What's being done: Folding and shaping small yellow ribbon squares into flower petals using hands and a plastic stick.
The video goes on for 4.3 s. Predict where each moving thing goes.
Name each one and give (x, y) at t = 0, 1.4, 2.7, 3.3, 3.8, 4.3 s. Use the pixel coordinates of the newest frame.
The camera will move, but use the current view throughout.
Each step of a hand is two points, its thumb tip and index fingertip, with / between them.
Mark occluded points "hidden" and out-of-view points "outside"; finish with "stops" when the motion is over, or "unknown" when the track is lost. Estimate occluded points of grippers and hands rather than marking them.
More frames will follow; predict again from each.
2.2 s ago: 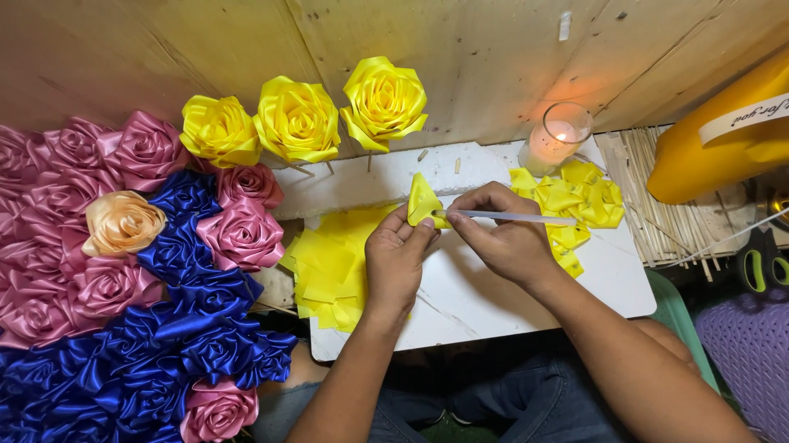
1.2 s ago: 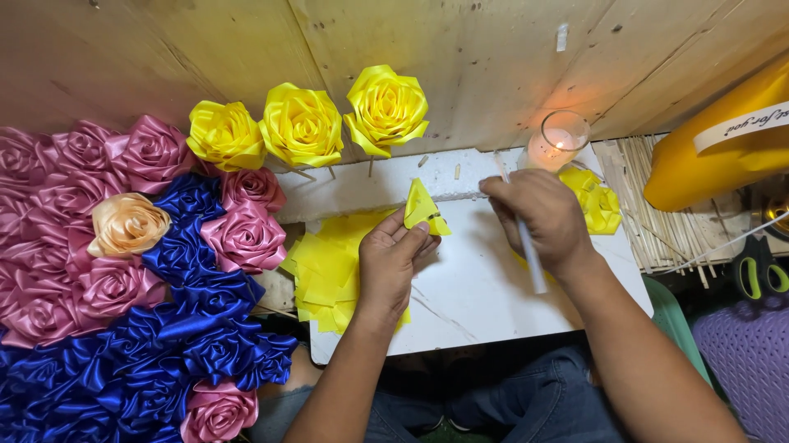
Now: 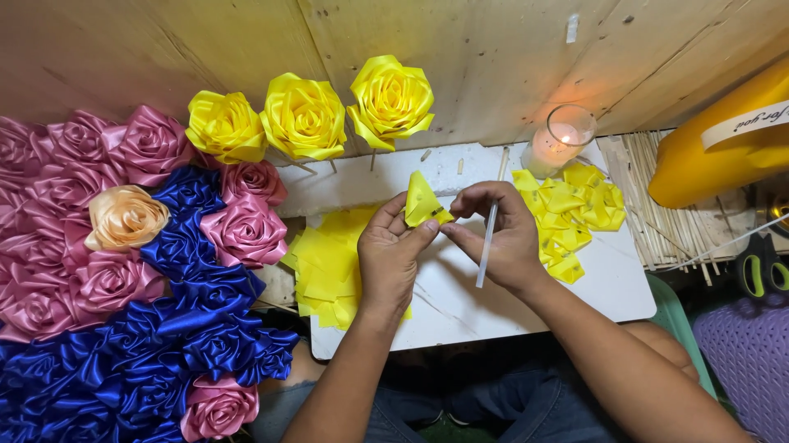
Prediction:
left hand: (434, 223)/(411, 192) (432, 219)/(411, 191) (436, 227)/(417, 196) (449, 238)/(437, 206) (446, 223)/(440, 211) (443, 222)/(439, 216)
right hand: (446, 228)/(469, 197) (443, 230)/(460, 187) (445, 232)/(450, 186) (452, 234)/(449, 197) (453, 224)/(456, 192) (450, 225)/(461, 194)

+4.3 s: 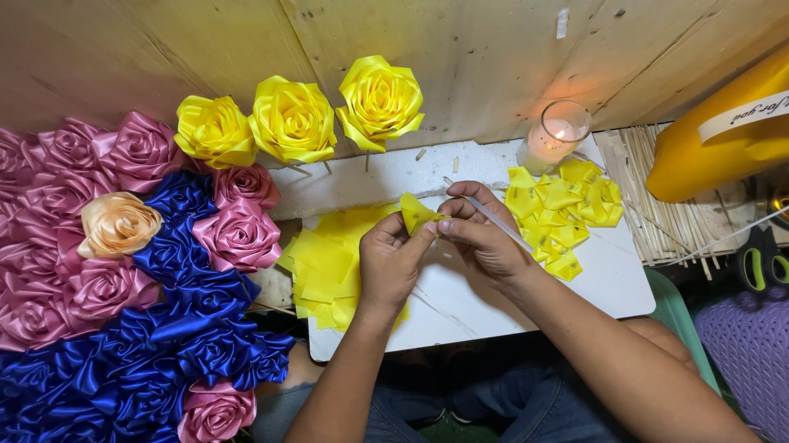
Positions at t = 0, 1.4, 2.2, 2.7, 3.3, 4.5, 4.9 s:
translucent glue stick: (488, 214) (515, 206) (532, 197) (515, 210) (508, 246) (532, 200) (531, 215)
yellow ribbon piece: (418, 214) (427, 215) (433, 219) (434, 220) (438, 223) (447, 234) (450, 237)
left hand: (437, 222)/(432, 216) (432, 234)/(433, 237) (426, 220)/(428, 206) (430, 218)/(430, 205) (432, 220)/(435, 209) (443, 233)/(446, 226) (442, 233)/(443, 217)
right hand: (444, 225)/(455, 193) (473, 192)/(484, 174) (507, 179)/(478, 175) (458, 212)/(449, 206) (453, 225)/(444, 216) (471, 202)/(466, 189) (453, 221)/(462, 202)

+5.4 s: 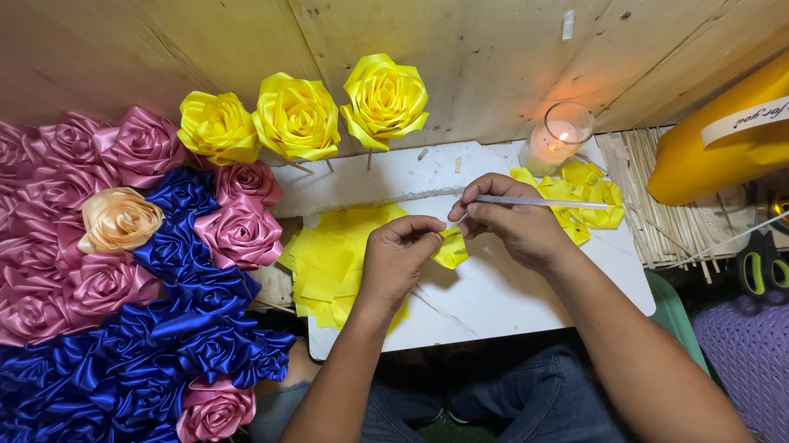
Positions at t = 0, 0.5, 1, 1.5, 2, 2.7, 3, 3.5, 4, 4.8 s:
translucent glue stick: (536, 202) (524, 208) (518, 209) (517, 210) (514, 210) (507, 220) (505, 229) (511, 220) (500, 237) (588, 202)
yellow ribbon piece: (451, 247) (454, 251) (448, 252) (449, 252) (446, 250) (443, 239) (447, 242) (445, 239) (441, 240) (507, 214)
left hand: (441, 241)/(444, 224) (441, 243)/(449, 226) (447, 231)/(444, 223) (447, 231)/(441, 223) (445, 232)/(438, 224) (437, 229)/(427, 215) (441, 232)/(431, 210) (438, 229)/(428, 207) (440, 238)/(424, 213) (401, 211)/(412, 199)
right hand: (466, 209)/(465, 201) (455, 227)/(457, 205) (451, 224)/(451, 210) (451, 226)/(451, 210) (450, 223)/(449, 208) (450, 233)/(452, 195) (447, 237)/(452, 196) (452, 228)/(461, 188) (447, 232)/(460, 199) (518, 208)/(525, 176)

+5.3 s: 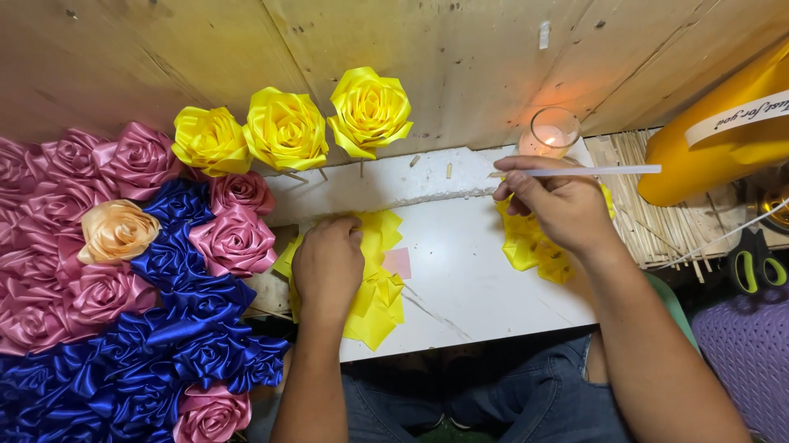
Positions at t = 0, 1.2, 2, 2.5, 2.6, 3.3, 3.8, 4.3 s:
translucent glue stick: (577, 171) (537, 184) (501, 211) (653, 125) (642, 122) stops
yellow ribbon piece: hidden (384, 221) (449, 243) (433, 243) (443, 238) (433, 226) (433, 225) (424, 224)
left hand: (354, 230)/(357, 223) (383, 216)/(378, 208) (439, 232)/(443, 228) (449, 249)/(442, 218) (446, 243)/(449, 225) (433, 234)/(439, 219) (430, 225)/(439, 226) (424, 228)/(427, 240)
right hand: (513, 177)/(502, 165) (501, 180)/(485, 175) (465, 210)/(457, 193) (606, 113)/(623, 117) (598, 121)/(612, 121) (601, 120)/(601, 127) (600, 123)/(590, 126) (601, 119)/(594, 125)

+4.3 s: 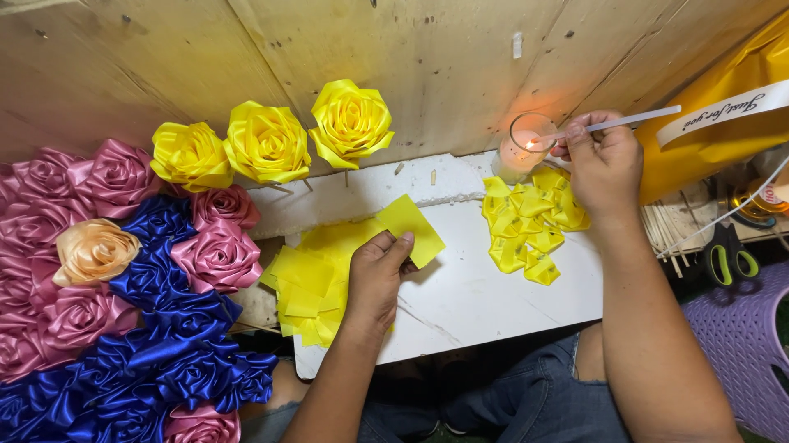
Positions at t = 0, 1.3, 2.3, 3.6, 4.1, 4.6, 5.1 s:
translucent glue stick: (610, 123) (465, 246) (459, 248) (470, 219) stops
yellow ribbon piece: (411, 230) (393, 219) (384, 221) (388, 221) (387, 219) (391, 221) (399, 223)
left hand: (410, 235)/(414, 246) (393, 230)/(402, 229) (392, 228)/(393, 234) (409, 232)/(404, 230) (408, 229)/(404, 230) (411, 230)/(388, 211) (418, 238)/(387, 210)
right hand: (578, 123)/(571, 128) (428, 254)/(426, 253) (412, 243)/(422, 245) (421, 227)/(437, 205) (420, 228)/(438, 204) (424, 228)/(445, 204) (425, 228)/(444, 197)

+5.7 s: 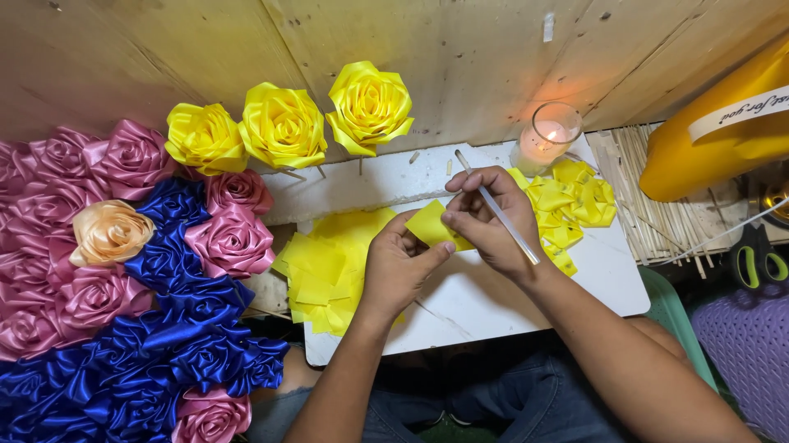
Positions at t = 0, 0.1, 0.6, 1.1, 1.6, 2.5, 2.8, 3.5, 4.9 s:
translucent glue stick: (496, 207) (497, 210) (510, 203) (496, 230) (489, 231) (491, 212) (489, 221) (487, 213) (474, 212)
yellow ribbon piece: (435, 226) (434, 223) (427, 230) (425, 244) (426, 246) (429, 249) (425, 244) (433, 248) (438, 238)
left hand: (451, 247)/(431, 211) (433, 244)/(425, 225) (417, 224)/(413, 211) (420, 223)/(413, 209) (422, 224)/(416, 208) (423, 225)/(422, 210) (411, 219)/(425, 212) (427, 228)/(424, 217) (429, 224)/(433, 218)
right hand: (447, 217)/(469, 188) (449, 216)/(472, 190) (461, 200)/(457, 184) (443, 220)/(437, 213) (445, 221)/(435, 215) (439, 225)/(445, 198) (440, 229)/(443, 208) (443, 221)/(443, 197) (440, 233)/(444, 181)

